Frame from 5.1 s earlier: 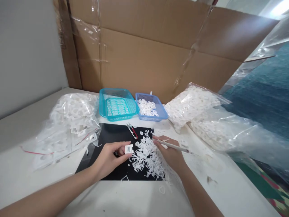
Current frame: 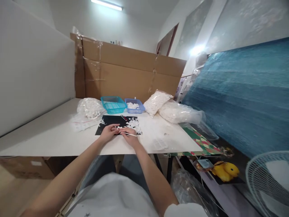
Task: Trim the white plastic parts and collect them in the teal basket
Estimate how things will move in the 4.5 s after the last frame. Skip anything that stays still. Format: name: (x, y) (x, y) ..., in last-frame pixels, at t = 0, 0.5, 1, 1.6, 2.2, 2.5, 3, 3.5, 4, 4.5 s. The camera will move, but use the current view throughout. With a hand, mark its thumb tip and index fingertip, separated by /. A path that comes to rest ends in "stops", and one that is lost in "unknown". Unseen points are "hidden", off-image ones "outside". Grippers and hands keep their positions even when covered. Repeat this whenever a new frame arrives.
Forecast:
white craft knife: (130, 134) (129, 133) (127, 133) (126, 135) (140, 128) (138, 128) (134, 109) (133, 104) (133, 105) (135, 106)
small white square plastic part: (119, 128) (119, 129) (119, 129) (121, 130) (119, 127) (118, 128) (122, 118) (123, 115) stops
left hand: (119, 127)/(120, 125) (119, 128)/(121, 126) (119, 128)/(120, 125) (120, 128)/(121, 125) (117, 125)/(118, 123) (118, 126)/(119, 125) (125, 119)/(120, 121) (128, 115)/(124, 113) (126, 116)/(128, 114) (127, 116)/(128, 115)
right hand: (120, 131)/(120, 128) (121, 131)/(120, 128) (120, 132)/(120, 129) (120, 131)/(120, 127) (134, 124)/(136, 121) (132, 125)/(133, 122) (130, 118)/(128, 118) (130, 117)/(127, 115) (131, 117)/(128, 114) (133, 117)/(131, 115)

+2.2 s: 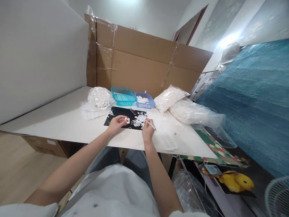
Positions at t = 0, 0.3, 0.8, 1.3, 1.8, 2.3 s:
white craft knife: (151, 125) (150, 124) (148, 104) (149, 98) (148, 99) (149, 100)
small white square plastic part: (127, 121) (127, 121) (132, 112) (134, 109) stops
left hand: (126, 118)/(127, 117) (127, 119)/(128, 118) (135, 113)/(129, 114) (139, 109)/(135, 106) (136, 110)/(138, 108) (137, 110)/(139, 109)
right hand: (144, 119)/(146, 116) (142, 120)/(143, 117) (140, 112)/(139, 112) (141, 112)/(139, 109) (142, 112)/(139, 108) (144, 112)/(142, 109)

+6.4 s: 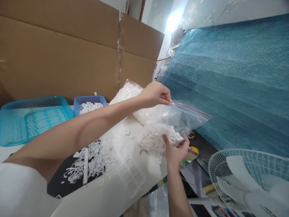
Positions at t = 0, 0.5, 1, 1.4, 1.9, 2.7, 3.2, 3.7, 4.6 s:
red-striped zip bag of white parts: (168, 130) (178, 143) (168, 126) (164, 123) (160, 122) (159, 120) stops
white plastic frame with rounded hole: (127, 133) (124, 131) (120, 129) (115, 131) (108, 134) (105, 138) (85, 155) hidden (115, 145)
left hand: (169, 102)/(169, 101) (148, 129)/(149, 128) (119, 131)/(121, 129) (115, 131)/(119, 131) (113, 147)/(111, 128) (112, 152)/(107, 133) (91, 155)/(98, 145) (18, 214)/(29, 195) (28, 201)/(42, 188)
right hand: (165, 133)/(181, 132) (176, 149)/(186, 155) (169, 129)/(175, 135) (166, 127)/(171, 133) (160, 128)/(166, 132) (133, 144)/(133, 139) (100, 147)/(100, 165) (43, 176)/(46, 204) (116, 142)/(119, 137)

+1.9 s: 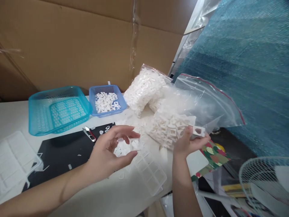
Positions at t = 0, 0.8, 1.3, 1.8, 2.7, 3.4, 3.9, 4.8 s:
white plastic frame with rounded hole: (135, 143) (134, 154) (109, 183) hidden (135, 143) hidden hidden hidden
white plastic part with teardrop hole: hidden hidden hidden hidden hidden hidden (79, 164) (74, 170)
left hand: (135, 150)/(134, 129) (136, 159)/(130, 138) (114, 167)/(121, 152) outside (57, 194)/(69, 179) (80, 171)/(84, 171) (78, 164)/(82, 157) (79, 169)/(82, 172)
right hand: (190, 127)/(197, 131) (162, 151)/(162, 144) (123, 156)/(125, 179) (58, 198)/outside (134, 137)/(136, 132) (122, 123)/(123, 118) (85, 156)/(91, 152) (80, 172)/(73, 173)

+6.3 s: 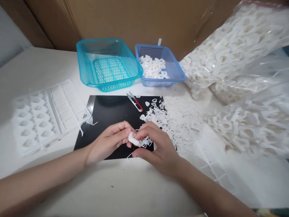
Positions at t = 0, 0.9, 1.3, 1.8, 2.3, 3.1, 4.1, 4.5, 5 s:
white plastic part with teardrop hole: (134, 139) (138, 133) (134, 134) (135, 138) (135, 137) (136, 139) (135, 142) (135, 142) (141, 139)
left hand: (133, 128)/(135, 136) (134, 133)/(135, 136) (134, 130)/(136, 136) (132, 138)/(144, 136) (132, 137)/(144, 131) (134, 138)/(144, 131) (133, 139)/(145, 133) (132, 138)/(144, 133) (133, 134)/(138, 128)
right hand: (130, 149)/(136, 145) (142, 131)/(141, 143) (136, 142)/(132, 141) (131, 143)/(140, 143) (135, 141)/(139, 142) (136, 141)/(139, 146) (133, 145)/(136, 144) (133, 144)/(137, 144) (147, 141)/(146, 144)

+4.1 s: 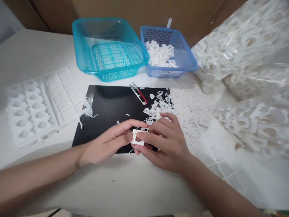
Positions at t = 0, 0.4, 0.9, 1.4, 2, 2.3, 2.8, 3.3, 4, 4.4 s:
white craft knife: (159, 132) (159, 132) (159, 132) (159, 132) (159, 132) (159, 132) (159, 132) (159, 132) (159, 132) (165, 138)
white plastic part with teardrop hole: (139, 137) (138, 137) (145, 134) (142, 139) (205, 110) hidden hidden hidden hidden hidden
white plastic part with teardrop hole: hidden hidden hidden hidden hidden hidden hidden (166, 55) (132, 123) (127, 123)
left hand: (136, 134)/(149, 128) (135, 133)/(149, 128) (136, 129)/(142, 122) (138, 133)/(142, 127) (140, 133)/(141, 124) (134, 125)/(132, 137) (130, 125)/(123, 138) (132, 126)/(129, 138) (129, 120)/(136, 112) (135, 129)/(126, 121)
right hand: (136, 140)/(140, 139) (135, 140)/(140, 140) (152, 137)/(151, 140) (149, 143)/(142, 143) (210, 113)/(208, 116) (209, 99)/(208, 100) (168, 56)/(171, 51) (161, 53)/(162, 50) (139, 119)/(140, 123) (168, 121)/(160, 126)

